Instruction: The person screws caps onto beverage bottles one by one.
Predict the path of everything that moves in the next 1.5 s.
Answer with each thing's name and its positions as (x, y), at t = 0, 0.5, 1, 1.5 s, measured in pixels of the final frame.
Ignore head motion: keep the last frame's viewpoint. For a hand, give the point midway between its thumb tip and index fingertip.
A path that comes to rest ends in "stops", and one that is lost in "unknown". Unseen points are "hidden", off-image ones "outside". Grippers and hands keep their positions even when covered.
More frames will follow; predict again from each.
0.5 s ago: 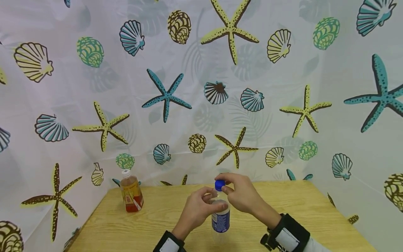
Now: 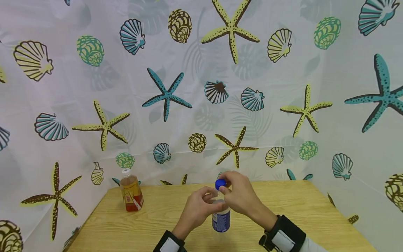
clear water bottle with blue label: (221, 215) (200, 191) (154, 179) (153, 184)
blue bottle cap: (220, 184) (195, 164) (151, 155) (149, 160)
left hand: (224, 195) (200, 173) (157, 163) (154, 168)

